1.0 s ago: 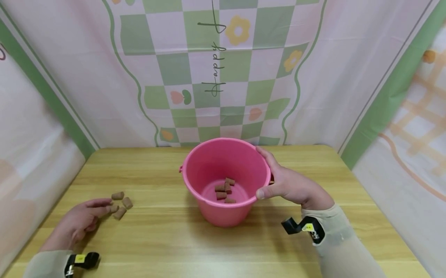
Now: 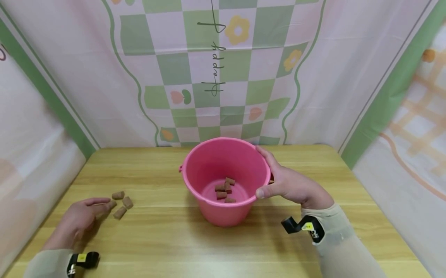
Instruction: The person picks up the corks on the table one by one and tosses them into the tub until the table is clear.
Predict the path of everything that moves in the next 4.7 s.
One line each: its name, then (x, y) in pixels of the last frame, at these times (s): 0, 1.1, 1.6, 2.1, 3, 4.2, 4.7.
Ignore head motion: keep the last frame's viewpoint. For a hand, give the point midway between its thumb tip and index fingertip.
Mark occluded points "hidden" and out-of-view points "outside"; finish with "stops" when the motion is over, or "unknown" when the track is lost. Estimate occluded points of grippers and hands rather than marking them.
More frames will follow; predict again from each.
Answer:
small brown cork: (111, 205) (110, 192) (121, 186) (129, 181) (149, 173) (181, 164) (193, 162)
left hand: (121, 200) (119, 190) (128, 185) (137, 180) (157, 171) (189, 162) (202, 161)

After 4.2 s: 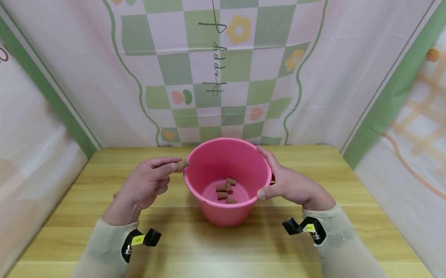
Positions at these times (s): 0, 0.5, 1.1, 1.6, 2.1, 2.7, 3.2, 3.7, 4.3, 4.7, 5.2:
small brown cork: (182, 164) (194, 163) (200, 163) (206, 180) (211, 196) stops
left hand: (190, 163) (202, 161) (209, 162) (207, 162) (207, 163) (190, 163) (164, 166) (136, 177) (124, 185) (124, 187) (125, 190)

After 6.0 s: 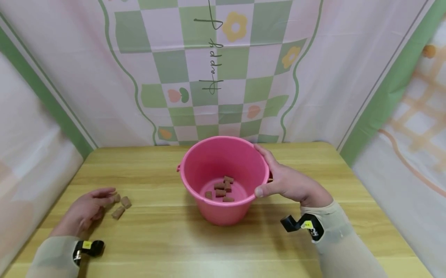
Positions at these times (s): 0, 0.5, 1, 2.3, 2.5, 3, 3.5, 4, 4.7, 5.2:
small brown cork: (115, 198) (114, 198) (115, 196) (132, 174) (138, 172) (149, 170) (167, 167) (182, 167) (194, 168) (197, 166)
left hand: (124, 194) (124, 196) (124, 193) (141, 172) (147, 170) (157, 168) (177, 166) (192, 166) (204, 167) (206, 165)

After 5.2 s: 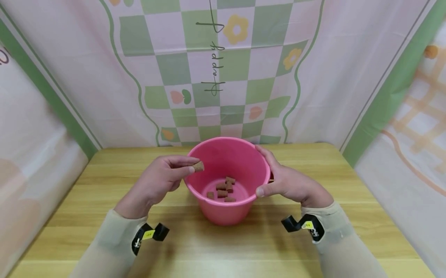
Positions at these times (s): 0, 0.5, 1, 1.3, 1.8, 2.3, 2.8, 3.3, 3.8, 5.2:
left hand: (208, 165) (209, 166) (208, 163) (207, 164) (194, 168) (153, 178) (130, 187) (131, 202) (132, 206) (127, 202)

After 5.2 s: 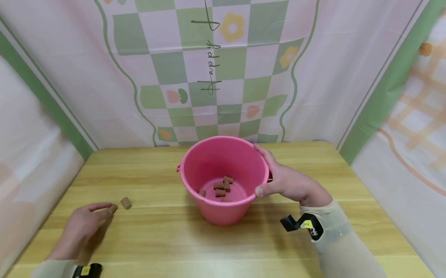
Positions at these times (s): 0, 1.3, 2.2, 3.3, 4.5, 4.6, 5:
small brown cork: (112, 209) (109, 189) (136, 175) (173, 167) (189, 166) (192, 170) (226, 199)
left hand: (123, 203) (118, 187) (144, 172) (181, 164) (199, 163) stops

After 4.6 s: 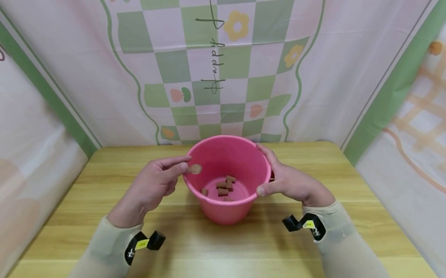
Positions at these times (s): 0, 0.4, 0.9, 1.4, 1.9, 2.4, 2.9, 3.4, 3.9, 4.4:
small brown cork: (195, 169) (229, 199) stops
left hand: (200, 162) (199, 162) (198, 162) (182, 165) (150, 172) (137, 181) (139, 192) (143, 200) (146, 199) (146, 197)

